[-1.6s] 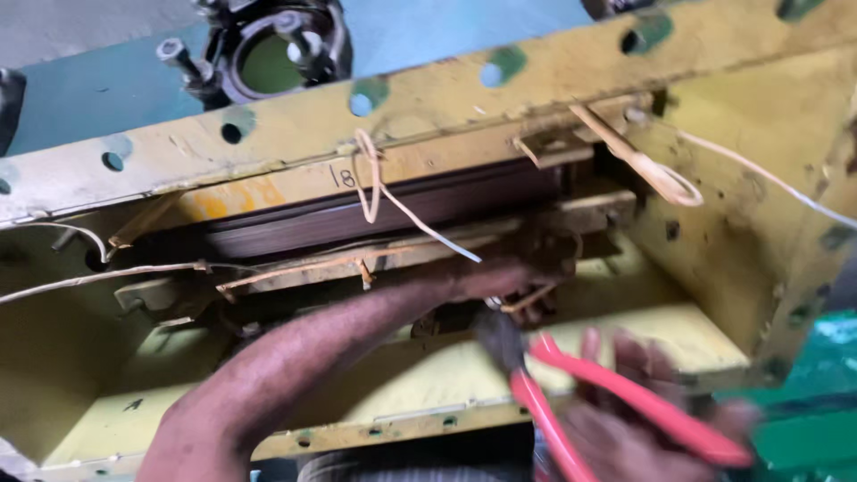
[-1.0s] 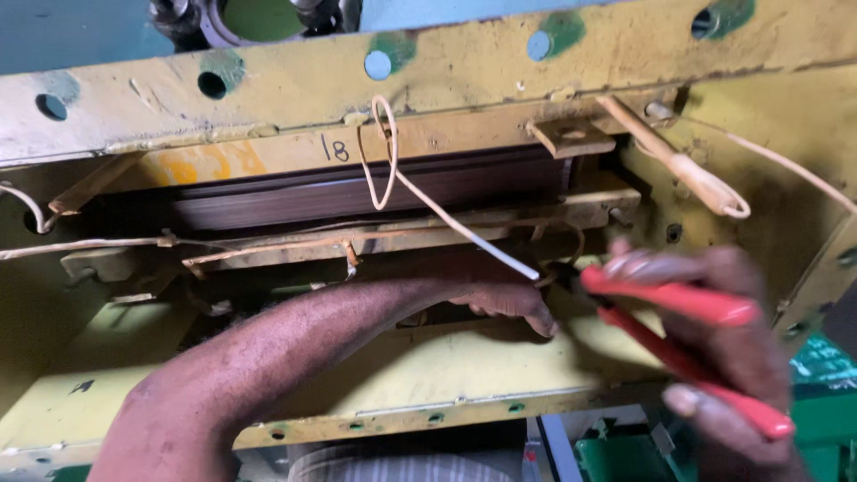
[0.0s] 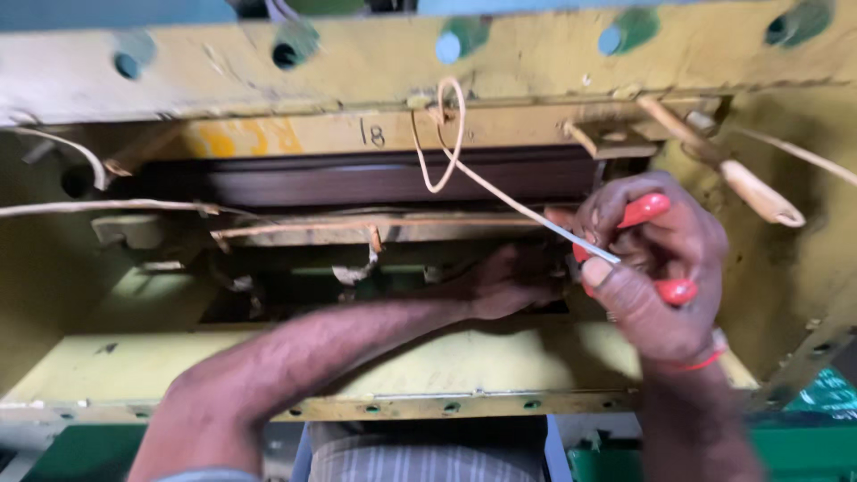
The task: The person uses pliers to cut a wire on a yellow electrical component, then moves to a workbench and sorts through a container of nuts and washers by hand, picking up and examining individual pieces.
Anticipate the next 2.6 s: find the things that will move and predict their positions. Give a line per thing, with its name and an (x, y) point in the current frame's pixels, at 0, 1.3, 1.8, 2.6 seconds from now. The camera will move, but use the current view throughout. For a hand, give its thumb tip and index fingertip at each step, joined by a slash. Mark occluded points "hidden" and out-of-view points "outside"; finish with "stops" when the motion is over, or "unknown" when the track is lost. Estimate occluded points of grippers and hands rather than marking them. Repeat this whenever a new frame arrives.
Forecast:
red-handled cutting pliers: (629, 250) (526, 233) (502, 273) outside
left hand: (582, 303)/(602, 293) (559, 311)/(569, 306) (562, 319)/(568, 315) (555, 291)/(548, 256)
right hand: (594, 271)/(600, 235) (496, 252)/(515, 235) (393, 259)/(423, 233) outside

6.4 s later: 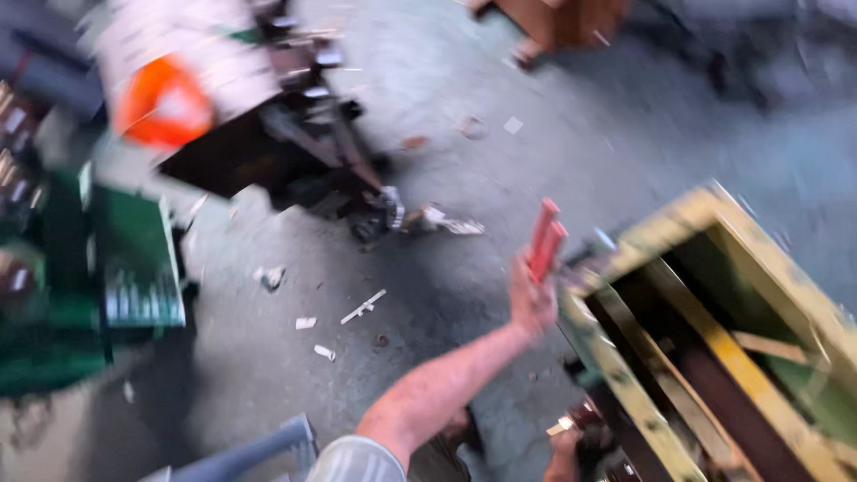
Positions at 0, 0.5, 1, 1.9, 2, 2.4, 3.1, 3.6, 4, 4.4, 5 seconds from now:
red-handled cutting pliers: (544, 248) (299, 359) (321, 212) (267, 82) (238, 72) (215, 60) (226, 67) stops
orange container of nuts and washers: (163, 103) (163, 103) (163, 103) (163, 103) (163, 103) (163, 103) (179, 105) (189, 107) (193, 110) stops
silver flat washer: hidden hidden hidden (166, 104) (166, 104) (166, 104) (181, 115) (194, 124) (201, 127) (208, 131) (208, 131)
left hand: (558, 242)/(548, 224) (337, 318)/(335, 315) (269, 160)/(279, 156) (229, 154)/(235, 150) (196, 155)/(199, 152) (181, 170)/(180, 176) (171, 134)/(160, 147) (186, 147)/(184, 148) (186, 157)/(183, 152) (162, 163)/(160, 161) (157, 153)/(158, 153)

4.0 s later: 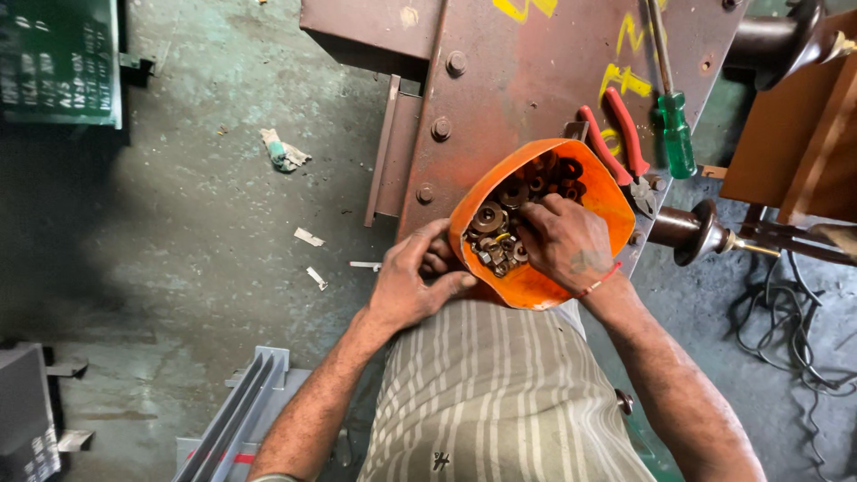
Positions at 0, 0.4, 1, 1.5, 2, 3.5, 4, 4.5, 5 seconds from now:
silver flat washer: (523, 251) (521, 253) (521, 253) (522, 253) (533, 245) (426, 239) (419, 259) (449, 263) (439, 259)
left hand: (473, 283)/(450, 221) (422, 243)/(407, 210) (434, 241)/(422, 213) (443, 250)/(432, 227) (466, 270)/(456, 244) (415, 243)/(413, 218) (421, 259)/(421, 242) (435, 263)/(445, 237) (437, 263)/(440, 236)
right hand: (516, 230)/(521, 216) (572, 257)/(584, 242) (535, 257)/(534, 237) (523, 259)/(530, 242) (539, 256)/(537, 242) (466, 234)/(482, 221) (530, 259)/(538, 252) (516, 241)/(507, 218) (534, 234)/(543, 223)

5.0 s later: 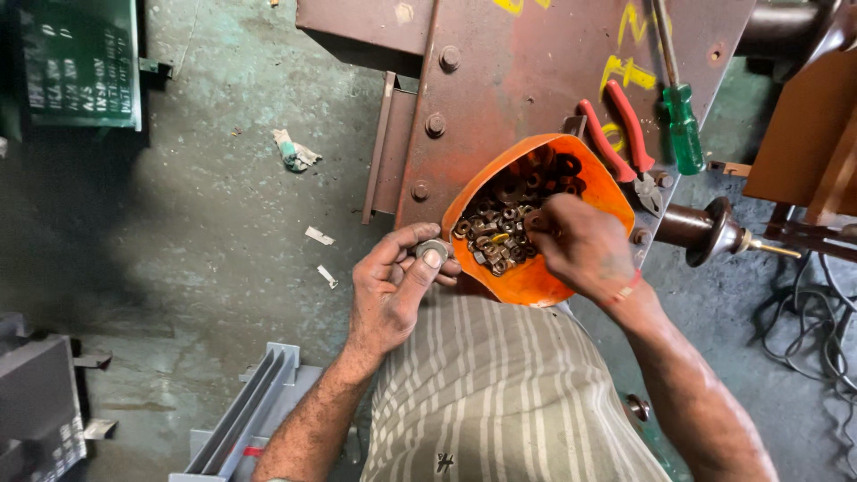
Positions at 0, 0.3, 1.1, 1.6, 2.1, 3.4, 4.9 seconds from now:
silver flat washer: (431, 252) (460, 252) (444, 255) (444, 244) (438, 246) (432, 239) (446, 237)
left hand: (429, 256)/(434, 229) (454, 260)/(462, 230) (440, 258)/(447, 238) (441, 246)/(447, 225) (434, 247)/(440, 227) (429, 241)/(434, 222) (442, 239)/(448, 219)
right hand: (533, 229)/(542, 217) (548, 242)/(558, 222) (487, 250)/(483, 235) (510, 200)/(545, 168) (511, 243)/(519, 203) (526, 251)/(529, 221) (586, 239)/(563, 235)

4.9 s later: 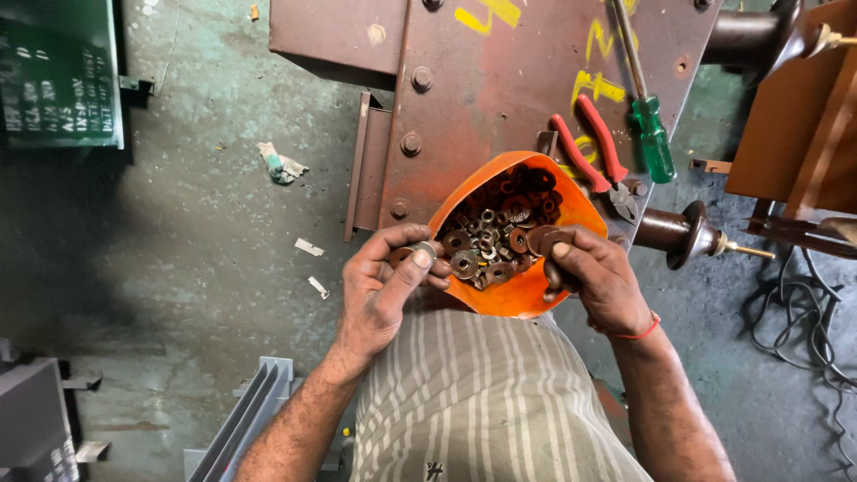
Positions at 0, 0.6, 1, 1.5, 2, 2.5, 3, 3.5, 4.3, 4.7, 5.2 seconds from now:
silver flat washer: (423, 253) (431, 251) (433, 255) (455, 269) (480, 290) (429, 258) (418, 250) (413, 250) (404, 249) (395, 246) (392, 250)
large brown washer: (544, 241) (564, 245) (566, 256) (552, 247) (491, 314) (433, 285) (421, 273) (416, 272) (408, 270) (401, 266) (399, 269)
large dark washer: (557, 244) (567, 249) (558, 253) (559, 252) (577, 250) (595, 249) (577, 252) (520, 262) (531, 247) (537, 241) hidden
left hand: (419, 255)/(426, 234) (427, 254)/(434, 232) (428, 257)/(435, 233) (452, 275)/(459, 248) (468, 288)/(485, 271) (423, 275)/(430, 238) (398, 255)/(416, 232) (409, 266)/(425, 253) (395, 256)/(408, 225) (387, 252)/(396, 223) (385, 257)/(395, 227)
right hand: (563, 248)/(542, 244) (563, 255)/(564, 243) (560, 265)/(573, 265) (552, 258)/(567, 259) (494, 340)/(514, 322) (591, 257)/(596, 251) (589, 262)/(575, 249) (531, 276)/(524, 258) (539, 261)/(545, 249) (516, 269)/(528, 254) (442, 213)/(454, 205)

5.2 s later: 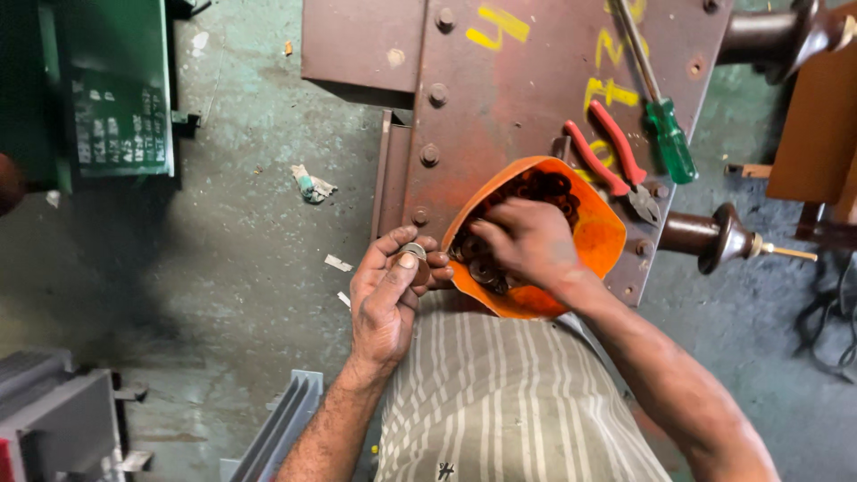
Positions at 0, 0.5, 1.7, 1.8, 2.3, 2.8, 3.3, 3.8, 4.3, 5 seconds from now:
left hand: (405, 260)/(415, 233) (417, 255)/(426, 233) (445, 262)/(435, 243) (447, 261)/(437, 243) (454, 262)/(444, 244) (459, 259)/(448, 242) stops
right hand: (459, 217)/(471, 209) (543, 274)/(534, 273) (609, 256)/(620, 245) (622, 270)/(631, 249) (548, 276)/(532, 258) (551, 265)/(556, 240) (552, 244)/(544, 220) (523, 237)/(522, 215) (548, 274)/(541, 246) (553, 269)/(546, 248)

